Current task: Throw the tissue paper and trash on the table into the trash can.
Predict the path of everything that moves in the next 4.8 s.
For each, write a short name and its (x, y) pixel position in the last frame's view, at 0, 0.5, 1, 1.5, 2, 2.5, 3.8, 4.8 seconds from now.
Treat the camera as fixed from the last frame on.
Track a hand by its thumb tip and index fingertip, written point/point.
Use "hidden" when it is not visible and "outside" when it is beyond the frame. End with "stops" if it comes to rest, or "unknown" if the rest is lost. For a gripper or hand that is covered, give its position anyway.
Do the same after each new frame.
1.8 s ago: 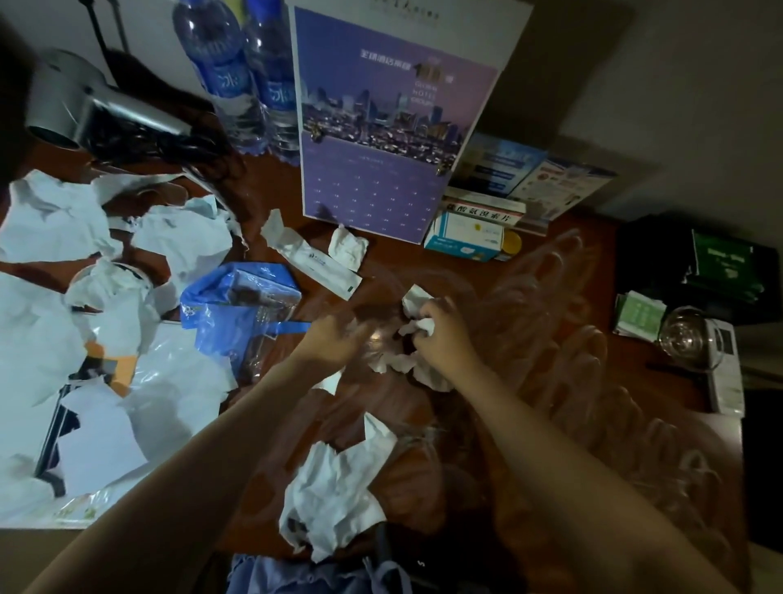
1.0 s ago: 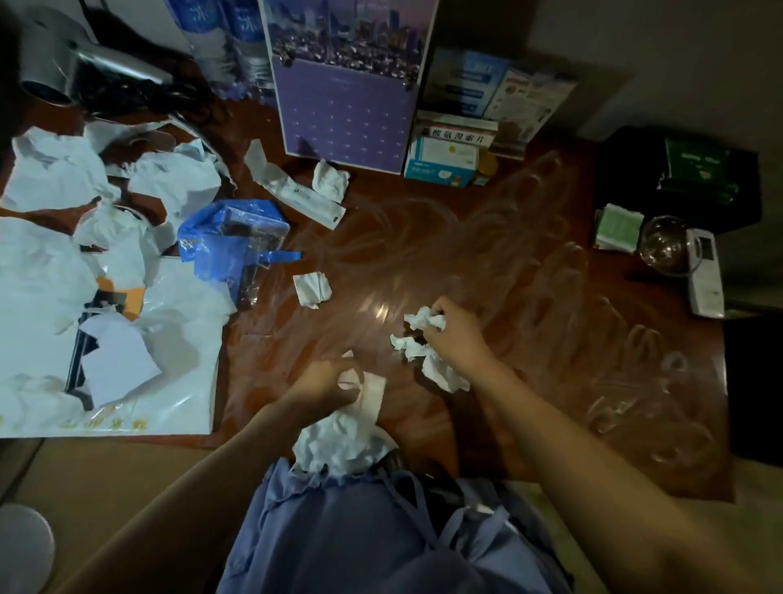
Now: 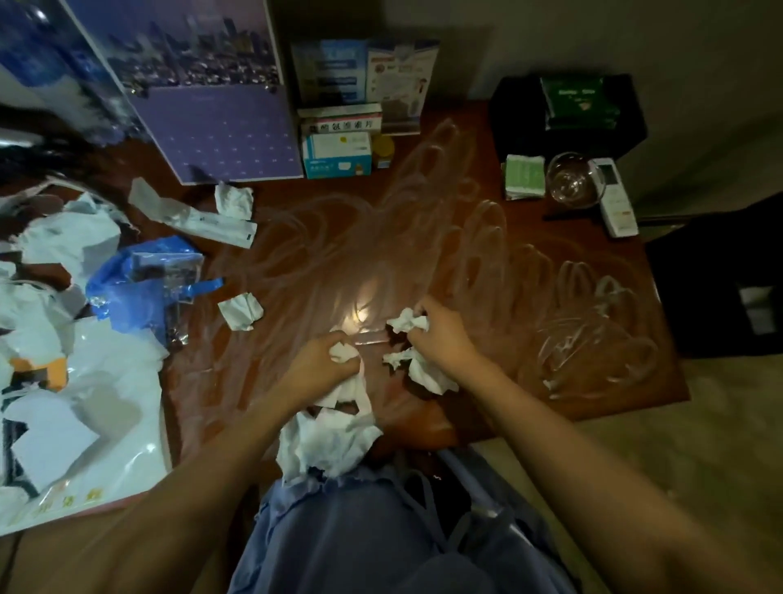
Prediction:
crumpled white tissue bunch: (416, 354) (579, 392) outside outside outside outside outside hidden
torn white tissue: (347, 377) (512, 366) outside outside outside outside outside hidden
left hand: (356, 359)/(356, 354) (516, 334)/(511, 334) outside outside outside outside outside outside
right hand: (415, 328)/(415, 322) (571, 358)/(595, 362) outside outside outside outside outside outside

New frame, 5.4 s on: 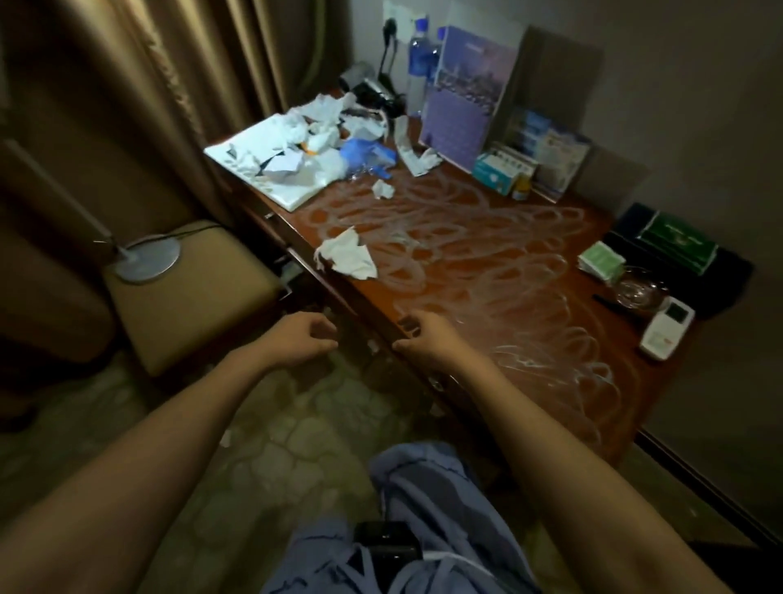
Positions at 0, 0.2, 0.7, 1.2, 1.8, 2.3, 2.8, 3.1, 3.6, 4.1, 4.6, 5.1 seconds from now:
large crumpled white tissue: (347, 255) (347, 255) (335, 252) (347, 256) (395, 219) (424, 181) (422, 182) (427, 188) (498, 239) (532, 537) outside outside
small folded white tissue: (383, 190) (383, 190) (383, 190) (383, 190) (384, 186) (376, 192) (374, 167) (382, 155) (441, 186) (544, 385) outside outside
blue plastic wrapper: (367, 157) (367, 157) (367, 157) (367, 157) (381, 165) (386, 176) (391, 159) (398, 149) (453, 180) (558, 378) outside outside
long white wrapper: (406, 149) (406, 149) (406, 149) (406, 149) (406, 149) (406, 149) (406, 150) (433, 142) (525, 179) (676, 539) outside outside
left hand: (336, 342)/(336, 329) (313, 311)/(315, 302) (312, 226)/(312, 224) (351, 171)/(357, 170) (389, 184)/(391, 168) (380, 171)/(390, 171) (375, 148)/(373, 155) (388, 135)/(386, 140) (450, 165)/(447, 174) (571, 366)/(555, 355) outside outside
right hand: (393, 342)/(397, 321) (368, 310)/(367, 288) (341, 265)/(341, 229) (350, 240)/(358, 248) (394, 202)/(391, 211) (412, 169)/(437, 155) (416, 163)/(417, 167) (425, 171)/(424, 169) (490, 219)/(495, 227) (567, 519)/(573, 548) outside outside

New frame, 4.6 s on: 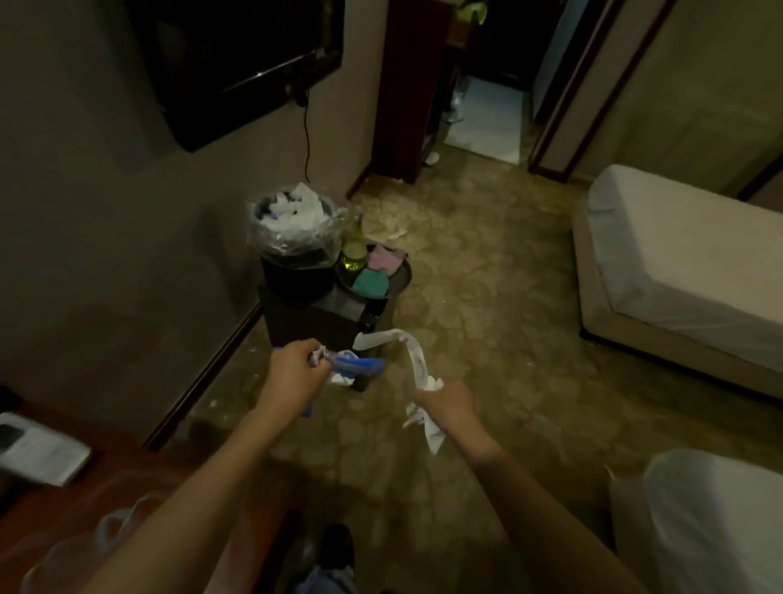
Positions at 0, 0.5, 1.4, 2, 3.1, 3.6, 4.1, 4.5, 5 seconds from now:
large crumpled white tissue: (427, 420) (414, 274) (355, 190) hidden hidden hidden hidden hidden hidden
small folded white tissue: (341, 378) (345, 248) hidden hidden hidden hidden hidden hidden hidden
blue plastic wrapper: (349, 365) (356, 232) (301, 172) (298, 197) (318, 180) (318, 180) hidden hidden hidden
long white wrapper: (406, 340) (393, 223) (330, 153) (304, 188) hidden hidden hidden hidden hidden
left hand: (328, 356)/(334, 357) (333, 232)/(334, 239) (281, 182)/(283, 186) (295, 213)/(286, 212) (301, 186)/(301, 191) (299, 246)/(297, 249) (263, 538)/(256, 558) outside unknown
right hand: (414, 391)/(421, 391) (405, 257)/(408, 262) (344, 185)/(354, 176) (310, 199)/(318, 203) (319, 188)/(318, 178) (324, 241)/(304, 232) (290, 481)/(241, 478) outside outside

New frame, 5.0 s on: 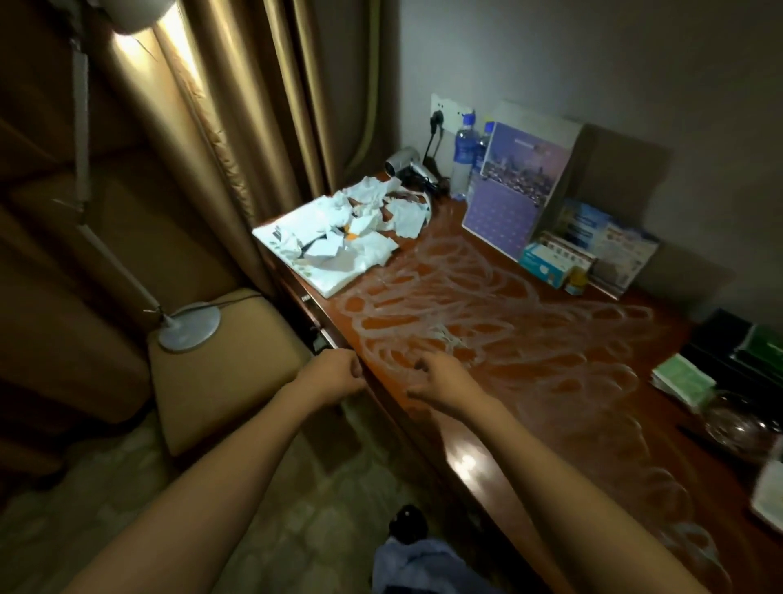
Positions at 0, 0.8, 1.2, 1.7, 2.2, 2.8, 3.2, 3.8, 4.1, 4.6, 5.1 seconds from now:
torn white paper sheet: (324, 245) (324, 245) (324, 245) (330, 237) (329, 219) (334, 206) (342, 211) (356, 174) (413, 188) (547, 368) outside
flat white tissue: (373, 249) (373, 249) (373, 249) (375, 246) (372, 236) (364, 220) (365, 230) (394, 214) (446, 237) (555, 491) outside
left hand: (361, 381)/(356, 380) (336, 247)/(326, 227) (328, 241)/(301, 220) (325, 247)/(322, 226) (315, 224)/(321, 226) (341, 213)/(324, 197) (337, 218)/(332, 214) (355, 183)/(345, 182) (411, 196)/(401, 200) (529, 377)/(536, 377) outside
right hand: (399, 389)/(411, 361) (368, 259)/(381, 254) (354, 239)/(372, 232) (359, 249)/(375, 244) (378, 231)/(375, 229) (359, 224)/(364, 212) (362, 222)/(368, 215) (387, 206)/(393, 208) (431, 225)/(442, 230) (540, 467)/(550, 484) outside

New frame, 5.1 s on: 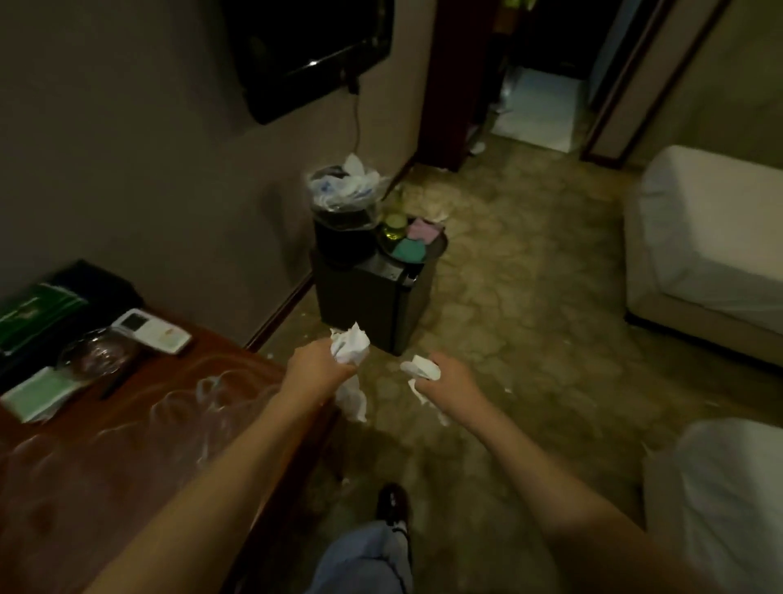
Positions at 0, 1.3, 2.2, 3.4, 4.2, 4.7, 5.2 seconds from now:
torn white paper sheet: (350, 344) (348, 160) (342, 187) hidden hidden hidden hidden
flat white tissue: (422, 371) (387, 164) (352, 184) hidden hidden hidden hidden
left hand: (354, 360)/(340, 353) (354, 161)/(344, 168) (348, 190)/(330, 188) (296, 264)/(266, 278) outside unknown
right hand: (415, 377)/(420, 368) (386, 165)/(385, 166) (348, 184)/(356, 183) (304, 243)/(281, 241) outside outside outside

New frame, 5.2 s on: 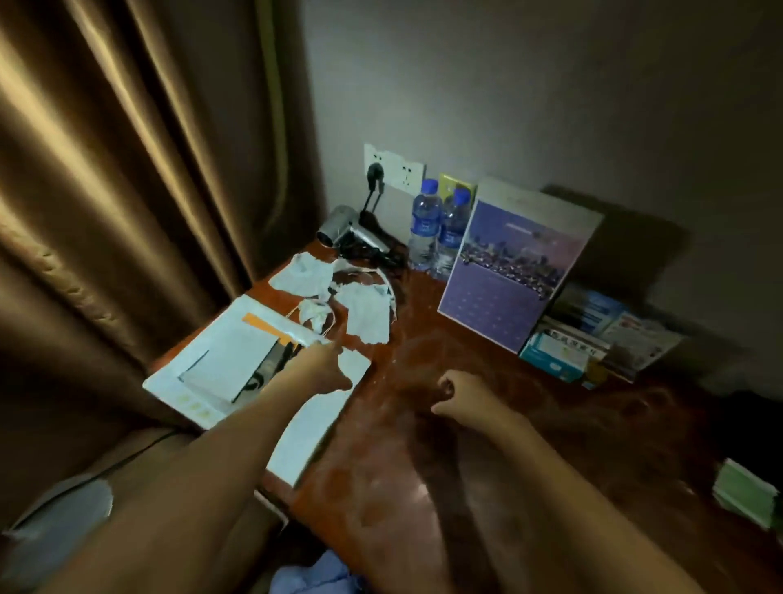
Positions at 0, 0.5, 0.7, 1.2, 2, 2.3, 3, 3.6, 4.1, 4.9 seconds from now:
square wrinkled white tissue: (305, 276) (305, 276) (302, 270) (324, 289) (320, 314) (321, 317) (322, 292) (371, 289) (668, 574) outside
ragged white tissue: (366, 310) (366, 310) (363, 307) (366, 314) (360, 333) (371, 325) (374, 305) (428, 318) outside hidden
small white tissue scrap: (314, 315) (314, 315) (314, 315) (314, 315) (322, 315) (323, 316) (327, 288) (378, 291) outside hidden
thin white paper strip: (365, 269) (365, 269) (365, 269) (365, 269) (365, 269) (365, 269) (351, 275) (403, 269) outside hidden
left hand: (353, 380)/(337, 345) (313, 302)/(315, 271) (323, 283)/(326, 255) (335, 288)/(327, 289) (324, 313)/(322, 299) (317, 308)/(321, 301) (326, 279)/(325, 277) (371, 283)/(378, 272) outside/(695, 579) unknown
right hand: (430, 405)/(437, 384) (355, 318)/(367, 300) (365, 306)/(371, 287) (372, 316)/(372, 293) (362, 318)/(367, 310) (371, 312)/(376, 306) (381, 296)/(385, 290) (425, 317)/(433, 313) outside unknown

